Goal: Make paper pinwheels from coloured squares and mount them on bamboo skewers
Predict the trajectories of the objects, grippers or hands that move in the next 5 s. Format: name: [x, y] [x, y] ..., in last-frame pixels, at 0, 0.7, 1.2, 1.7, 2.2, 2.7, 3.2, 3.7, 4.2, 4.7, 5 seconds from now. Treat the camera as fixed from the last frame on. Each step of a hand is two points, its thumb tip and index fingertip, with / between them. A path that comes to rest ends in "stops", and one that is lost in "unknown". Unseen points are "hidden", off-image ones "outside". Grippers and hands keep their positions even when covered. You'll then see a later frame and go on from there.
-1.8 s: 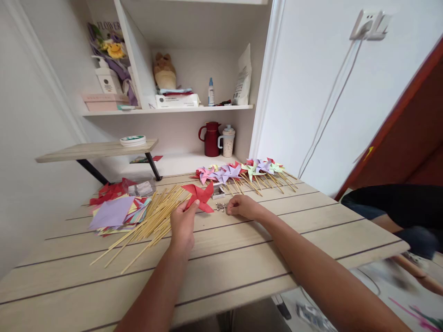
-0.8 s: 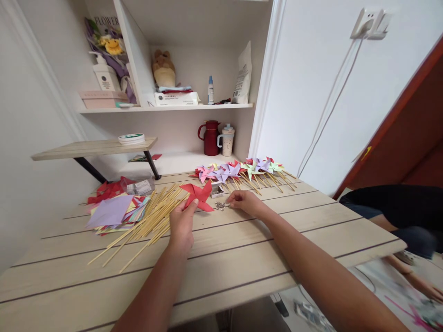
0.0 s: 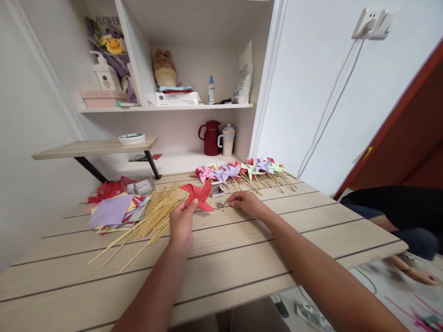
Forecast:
red paper pinwheel: [199, 196] [198, 195] [199, 196] [200, 196] [200, 197] [200, 197] [201, 197] [203, 195] [209, 196] stops
small metal pin: hidden hidden hidden hidden hidden [226, 207] [227, 197] [214, 202] stops
left hand: [199, 199]/[196, 197] [199, 199]/[196, 197] [200, 199]/[197, 199] [201, 199]/[198, 199] [201, 199]/[198, 199] [201, 200]/[198, 199] [202, 200]/[199, 199] [202, 199]/[200, 197] [206, 201]/[207, 200] stops
right hand: [232, 205]/[228, 205] [231, 208]/[228, 210] [233, 212]/[229, 212] [231, 216]/[228, 214] [231, 216]/[228, 214] [232, 216]/[230, 215] [227, 198]/[228, 199] [214, 201]/[217, 206] stops

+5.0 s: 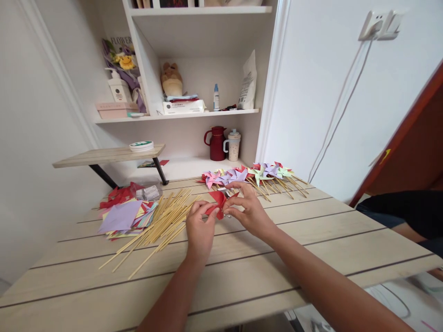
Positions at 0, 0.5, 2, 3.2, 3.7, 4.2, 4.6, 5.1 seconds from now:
right hand: [224, 208]/[224, 212] [224, 208]/[226, 212] [223, 206]/[224, 183] [222, 207]/[223, 206] [225, 201]/[223, 194] [222, 208]/[222, 191] [222, 207]/[223, 208] [225, 204]/[227, 209]

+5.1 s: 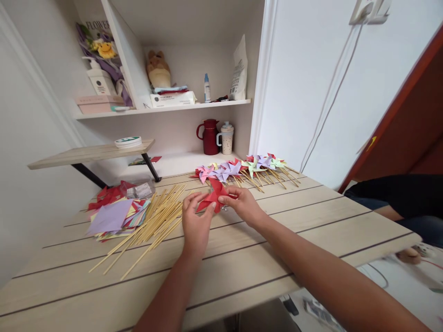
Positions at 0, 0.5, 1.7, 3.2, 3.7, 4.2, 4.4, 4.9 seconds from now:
red paper pinwheel: [215, 196] [213, 194] [203, 196] stops
left hand: [212, 202]/[208, 194] [214, 201]/[212, 198] [201, 200]/[197, 196] [199, 199]/[195, 199] stops
right hand: [217, 198]/[220, 203] [216, 198]/[217, 202] [226, 191]/[227, 197] [227, 211]/[227, 213] [230, 218]/[228, 220] [226, 212]/[227, 213] [231, 199]/[231, 202] [234, 206]/[231, 205]

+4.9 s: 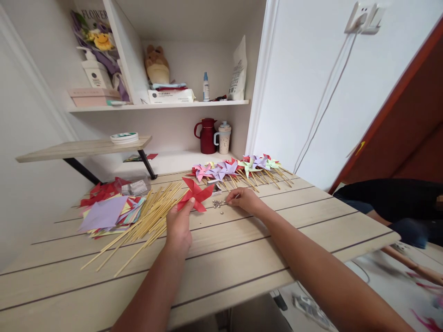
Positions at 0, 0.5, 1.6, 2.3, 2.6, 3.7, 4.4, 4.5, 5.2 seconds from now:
right hand: [229, 205]/[227, 204] [221, 212]/[222, 214] [224, 211]/[224, 211] [225, 207]/[224, 209] [230, 213]/[227, 213] [229, 203]/[226, 203] [228, 204]/[222, 204] [228, 205]/[223, 206] [223, 209]/[220, 208]

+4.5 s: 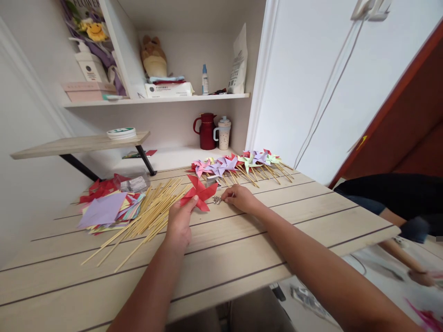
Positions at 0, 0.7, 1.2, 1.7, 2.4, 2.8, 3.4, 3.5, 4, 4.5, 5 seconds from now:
small metal pin: hidden hidden hidden [217, 203] [215, 195] stops
left hand: [199, 197]/[195, 195] [200, 197]/[196, 196] [201, 197]/[197, 197] [201, 197]/[197, 197] [197, 195]/[194, 193] [200, 195]/[200, 193] [206, 197]/[207, 196] [205, 196]/[206, 196] [207, 197]/[208, 196] stops
right hand: [228, 200]/[223, 201] [223, 204]/[219, 204] [220, 206]/[219, 206] [220, 204]/[220, 206] [215, 192]/[218, 199] [214, 192]/[216, 196] [210, 197]/[213, 201] [210, 197]/[214, 202] [212, 197]/[215, 200] [211, 196]/[215, 199] [211, 194]/[215, 196]

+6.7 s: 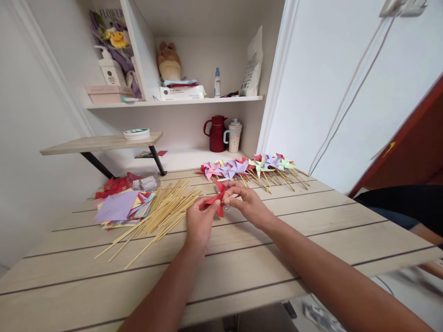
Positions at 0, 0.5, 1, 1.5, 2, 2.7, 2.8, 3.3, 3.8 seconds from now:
left hand: [220, 200]/[219, 198] [220, 200]/[219, 200] [221, 201]/[220, 200] [220, 201]/[220, 199] [220, 201]/[220, 200] [221, 202]/[219, 199] [221, 202]/[219, 199] [218, 203]/[214, 199] [212, 202]/[209, 200]
right hand: [222, 199]/[226, 203] [223, 199]/[226, 201] [224, 195]/[228, 198] [221, 198]/[224, 189] [221, 197]/[221, 181] [222, 198]/[223, 181] [220, 199]/[220, 192] [216, 204]/[214, 203] [223, 197]/[226, 198]

